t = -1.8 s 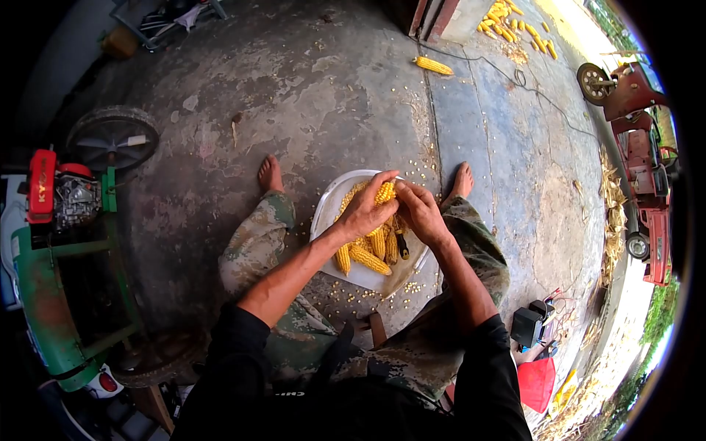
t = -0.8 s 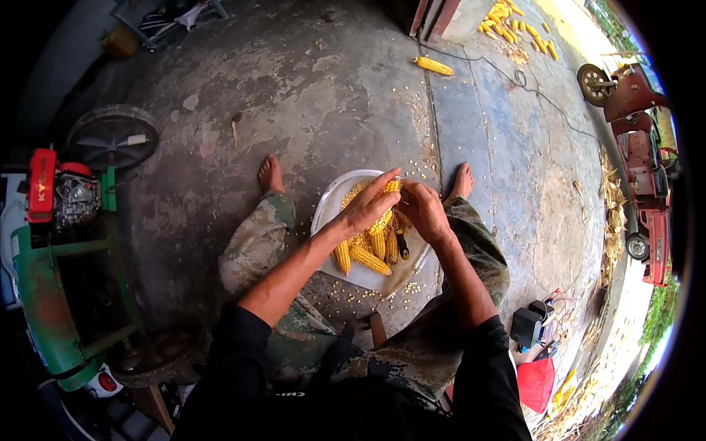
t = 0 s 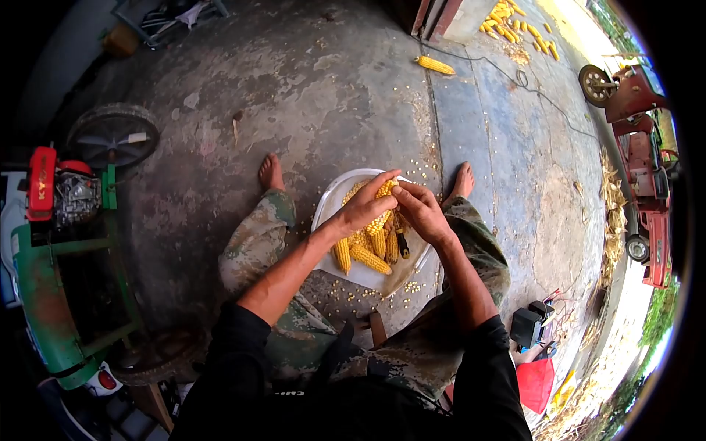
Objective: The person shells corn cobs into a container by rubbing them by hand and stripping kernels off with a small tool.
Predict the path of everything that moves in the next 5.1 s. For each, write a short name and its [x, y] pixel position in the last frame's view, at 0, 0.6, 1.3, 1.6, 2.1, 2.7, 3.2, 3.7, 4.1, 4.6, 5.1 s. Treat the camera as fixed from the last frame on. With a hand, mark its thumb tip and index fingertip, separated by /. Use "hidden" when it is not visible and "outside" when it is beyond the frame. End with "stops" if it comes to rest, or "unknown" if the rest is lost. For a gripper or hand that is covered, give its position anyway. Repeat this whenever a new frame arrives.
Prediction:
left hand: [394, 199]/[399, 173] [395, 197]/[401, 176] [403, 206]/[401, 172] [397, 207]/[401, 174] [398, 207]/[401, 180] [398, 203]/[400, 180] [402, 208]/[398, 176] [401, 210]/[401, 178] [397, 193]/[395, 184] [388, 168]/[387, 182] [382, 162]/[394, 168]
right hand: [398, 190]/[385, 186] [403, 186]/[388, 187] [399, 192]/[388, 187] [400, 197]/[389, 189] [400, 202]/[387, 193] [403, 187]/[388, 188] [399, 195]/[389, 188] [400, 197]/[388, 189] [411, 193]/[397, 191] [407, 195]/[390, 210] [401, 192]/[380, 202]

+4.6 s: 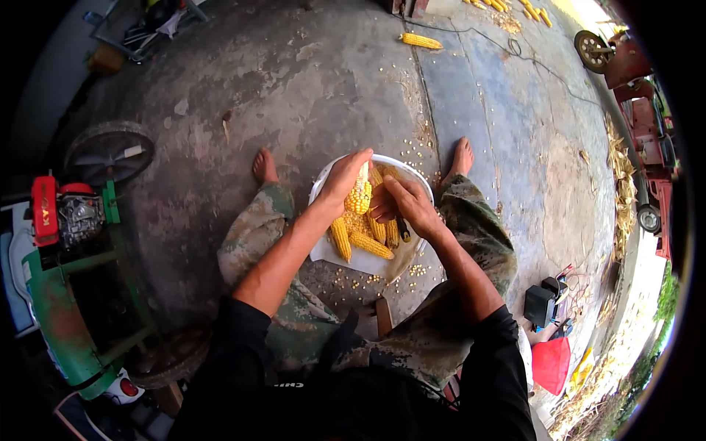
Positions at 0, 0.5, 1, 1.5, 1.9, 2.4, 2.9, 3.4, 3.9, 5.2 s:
yellow corn cob: [359, 191] [364, 183] [367, 181] [367, 175] [369, 175] [368, 177] [371, 186] [370, 185] stops
left hand: [368, 151]/[370, 166] [361, 145]/[376, 151] [362, 145]/[379, 149] [360, 142]/[384, 144] [362, 138]/[378, 145] [362, 141]/[375, 145] [366, 148]/[376, 151] [368, 151]/[378, 156] [368, 150]/[378, 157] [357, 147]/[373, 158]
right hand: [391, 177]/[376, 194] [382, 174]/[364, 187] [387, 168]/[371, 168] [389, 166]/[369, 186] [384, 164]/[377, 176] [385, 163]/[370, 174] [382, 172]/[376, 182] [386, 171]/[372, 187] [380, 170]/[371, 183] [389, 169]/[370, 192]

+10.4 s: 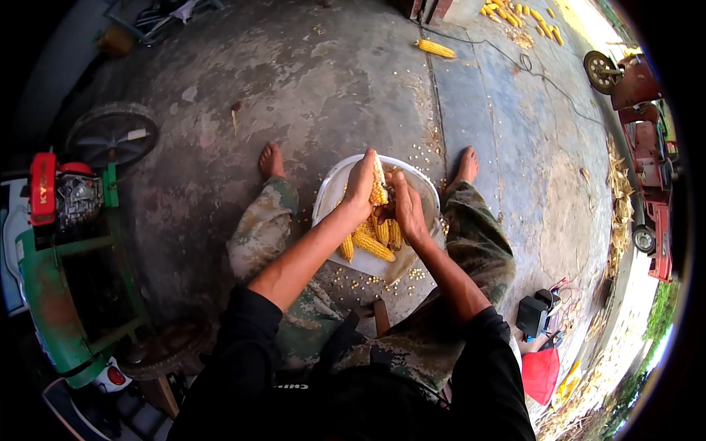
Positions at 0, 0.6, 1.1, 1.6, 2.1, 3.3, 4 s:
right hand: [402, 172]/[379, 180] [400, 174]/[385, 189] [387, 179]/[381, 192] [391, 178]/[384, 191] [404, 172]/[383, 183] [392, 180]/[381, 183] [394, 178]/[377, 196]

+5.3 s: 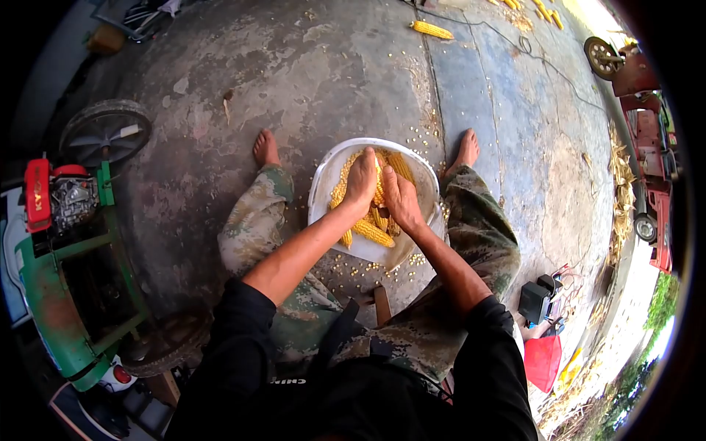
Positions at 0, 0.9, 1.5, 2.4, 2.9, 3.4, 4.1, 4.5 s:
left hand: [370, 148]/[380, 163] [373, 149]/[385, 162] [367, 143]/[382, 161] [363, 146]/[376, 161] [358, 145]/[371, 157] [385, 167]/[391, 157] [394, 181]/[387, 155] [395, 186]/[389, 150]
right hand: [388, 168]/[379, 171] [398, 165]/[380, 179] [395, 165]/[375, 175] [388, 170]/[374, 193] [389, 172]/[384, 173] [394, 161]/[385, 178] [397, 164]/[381, 171] [397, 160]/[383, 167]

